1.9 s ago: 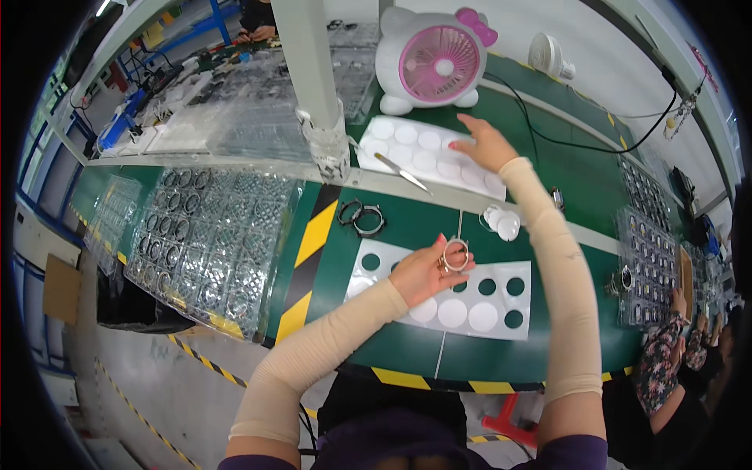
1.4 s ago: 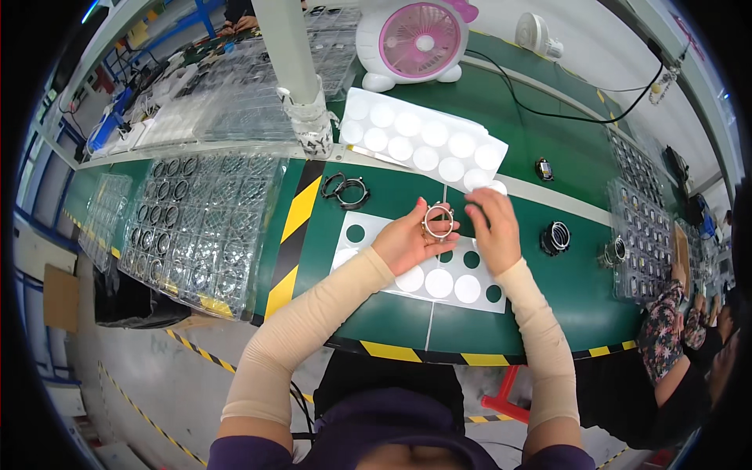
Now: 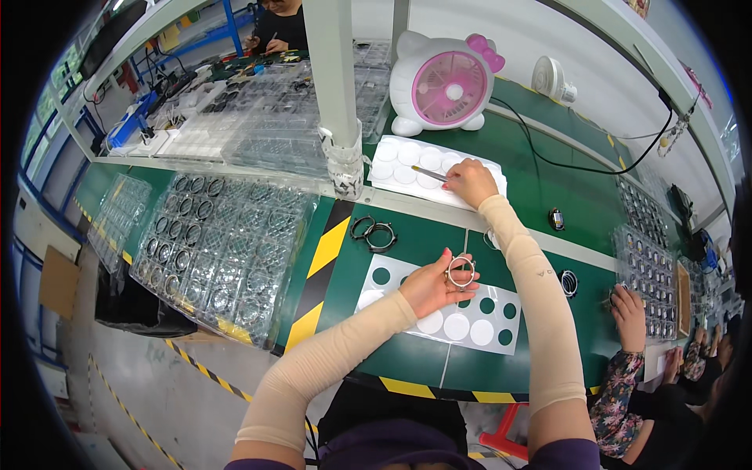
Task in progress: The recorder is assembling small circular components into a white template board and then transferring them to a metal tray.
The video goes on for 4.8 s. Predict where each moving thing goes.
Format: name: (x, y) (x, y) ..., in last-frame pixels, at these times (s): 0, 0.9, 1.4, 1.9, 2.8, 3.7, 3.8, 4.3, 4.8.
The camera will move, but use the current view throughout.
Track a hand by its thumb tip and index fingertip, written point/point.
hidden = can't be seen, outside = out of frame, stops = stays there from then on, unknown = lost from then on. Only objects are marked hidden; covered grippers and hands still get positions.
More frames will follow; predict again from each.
silver watch case: (461, 271) (467, 270) (461, 283) (467, 281) (501, 245) hidden hidden hidden (475, 230)
left hand: (445, 249)/(470, 259) (447, 241)/(481, 268) (452, 252)/(477, 265) (460, 262)/(474, 276) (496, 251)/(501, 244) (506, 237)/(507, 228) (504, 245)/(508, 235) (492, 255)/(501, 245) (484, 240)/(489, 238)
right hand: (448, 184)/(452, 177) (474, 290)/(479, 279) (465, 297)/(465, 289) (464, 296)/(469, 292) (506, 256)/(506, 243) (507, 254)/(509, 237) (510, 256)/(506, 242) (517, 250)/(522, 234) (503, 242)/(513, 227)

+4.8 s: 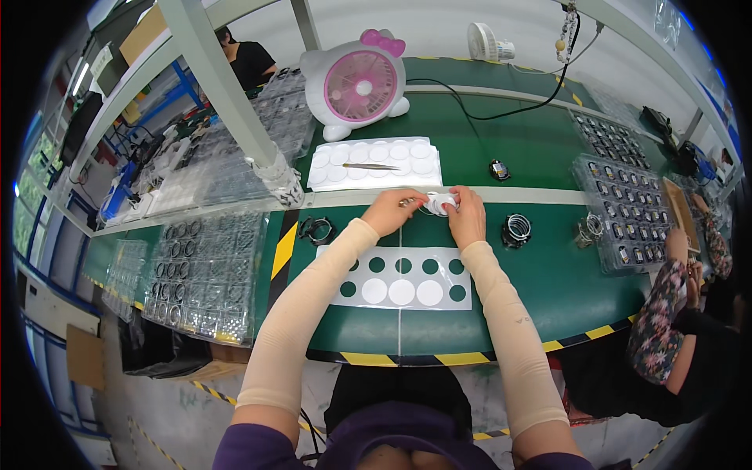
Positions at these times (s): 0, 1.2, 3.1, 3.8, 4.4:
silver watch case: (410, 203) (391, 266) (411, 245) stops
white round sticker: (429, 293) (444, 251) (414, 243) stops
left hand: (421, 209)/(427, 206) (401, 283)/(393, 266) (395, 223)/(414, 233) stops
right hand: (448, 207)/(453, 190) (452, 251)/(450, 244) (411, 241)/(424, 232) (413, 242)/(423, 236) (410, 243)/(420, 239)

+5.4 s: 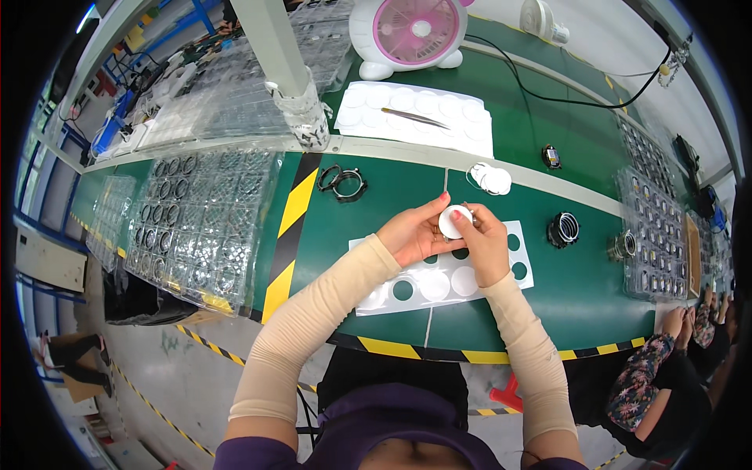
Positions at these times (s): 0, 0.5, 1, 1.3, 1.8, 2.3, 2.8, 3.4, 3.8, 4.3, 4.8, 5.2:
silver watch case: (455, 222) (454, 217) (454, 218) (454, 215) (449, 197) (451, 201) (465, 214) (458, 226) (460, 220) (464, 204) (571, 217) (571, 228)
white round sticker: (455, 221) (453, 216) (453, 217) (451, 216) (469, 208) (487, 175) hidden hidden hidden hidden hidden hidden
left hand: (442, 192)/(457, 207) (438, 188)/(455, 203) (443, 194)/(458, 204) (439, 191)/(454, 201) (429, 188)/(440, 201) (445, 209)/(453, 198) (443, 197)/(470, 207) (442, 196)/(468, 211) (443, 202)/(465, 208) (452, 210)/(463, 187) (460, 232)/(473, 204) (449, 207)/(457, 198)
right hand: (453, 216)/(455, 208) (450, 218)/(451, 206) (443, 227)/(450, 202) (460, 223)/(464, 193) (470, 208)/(473, 198) (494, 177)/(505, 156) (465, 204)/(465, 194) (458, 214)/(462, 196) (474, 212)/(459, 195) (468, 205)/(463, 189) (564, 219)/(587, 181) (515, 236)/(526, 208)

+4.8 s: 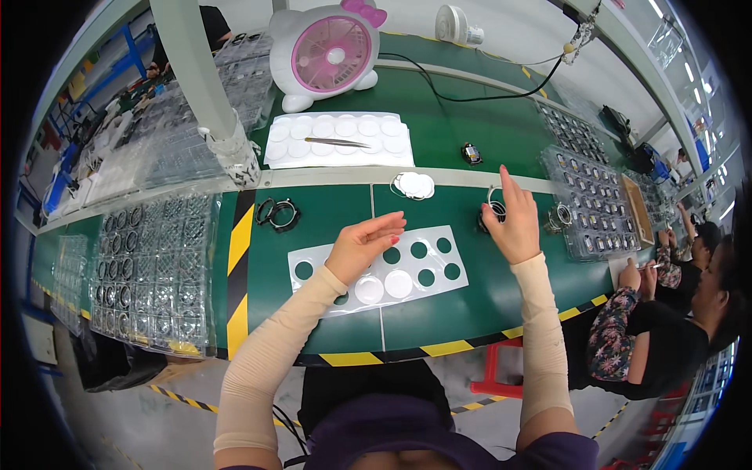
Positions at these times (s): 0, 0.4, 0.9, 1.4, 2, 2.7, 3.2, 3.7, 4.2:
white sticker sheet with round holes: (378, 270) (378, 270) (383, 280) (386, 276) (307, 373) (277, 372) (297, 339) (360, 282) (364, 281)
white round sticker: (398, 283) (398, 283) (401, 295) (417, 266) (357, 352) (380, 297) (346, 416) (399, 278) (394, 246)
left hand: (393, 239)/(400, 212) (378, 219)/(384, 209) (352, 282)/(336, 272) (353, 281)/(331, 276) (327, 237)/(343, 228) (329, 319)/(337, 298) (301, 246)/(308, 232) (339, 266)/(340, 248) (299, 211)/(313, 199)
right hand: (491, 207)/(505, 167) (446, 233)/(450, 205) (404, 296)/(374, 248) (423, 287)/(416, 281) (362, 366)/(361, 352) (380, 304)/(365, 296) (352, 424)/(338, 420) (398, 284)/(389, 283) (389, 249)/(386, 249)

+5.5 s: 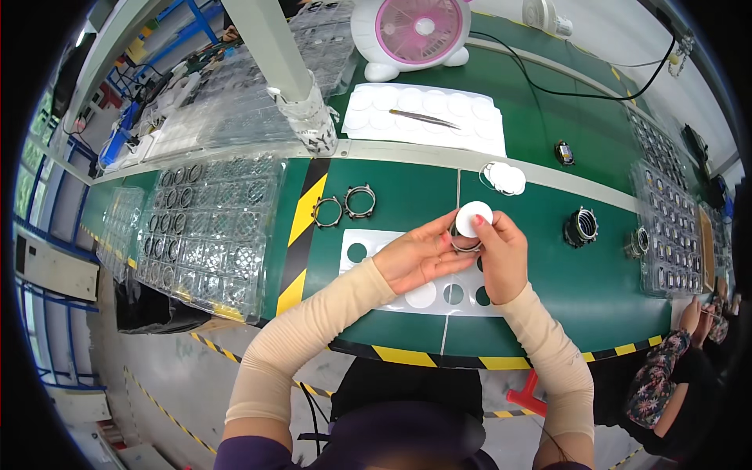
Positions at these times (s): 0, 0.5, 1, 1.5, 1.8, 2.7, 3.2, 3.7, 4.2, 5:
dark metal watch case: (465, 236) (453, 241) (453, 240) (452, 239) (450, 239) (455, 249) (455, 249) (450, 237) (437, 230) (454, 251)
white round sticker: (474, 219) (459, 237) (457, 238) (456, 239) (455, 239) (457, 250) (457, 249) (451, 237) (467, 234) hidden
left hand: (445, 221)/(467, 216) (438, 211)/(456, 221) (437, 212)/(460, 224) (438, 212)/(460, 224) (438, 211)/(456, 222) (445, 224)/(465, 229) (444, 225)/(464, 230) (437, 212)/(453, 218) (423, 202)/(432, 219) (448, 226)/(466, 232)
right hand: (478, 219)/(471, 224) (462, 236)/(468, 229) (458, 238)/(473, 225) (457, 241)/(471, 229) (460, 233)/(466, 224) (452, 237)/(450, 231) (453, 236)/(452, 231) (458, 242)/(462, 208) (472, 234)/(475, 229) (456, 241)/(449, 225)

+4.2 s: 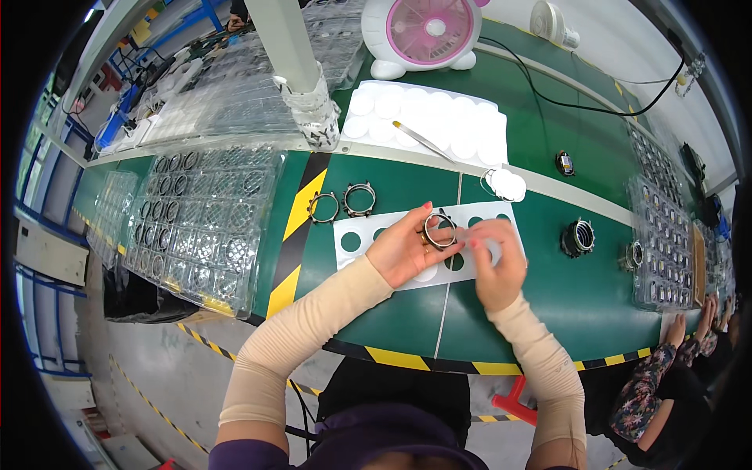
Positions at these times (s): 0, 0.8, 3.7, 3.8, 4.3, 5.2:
dark metal watch case: (439, 230) (454, 253) hidden hidden hidden hidden
metal tweezers: (422, 141) (422, 141) (422, 141) (422, 141) (426, 134) (433, 122)
left hand: (425, 202)/(433, 219) (448, 227)/(466, 234) outside outside (288, 380)/(327, 341) (425, 319)/(443, 295)
right hand: (473, 237)/(476, 231) (456, 243)/(449, 226) unknown

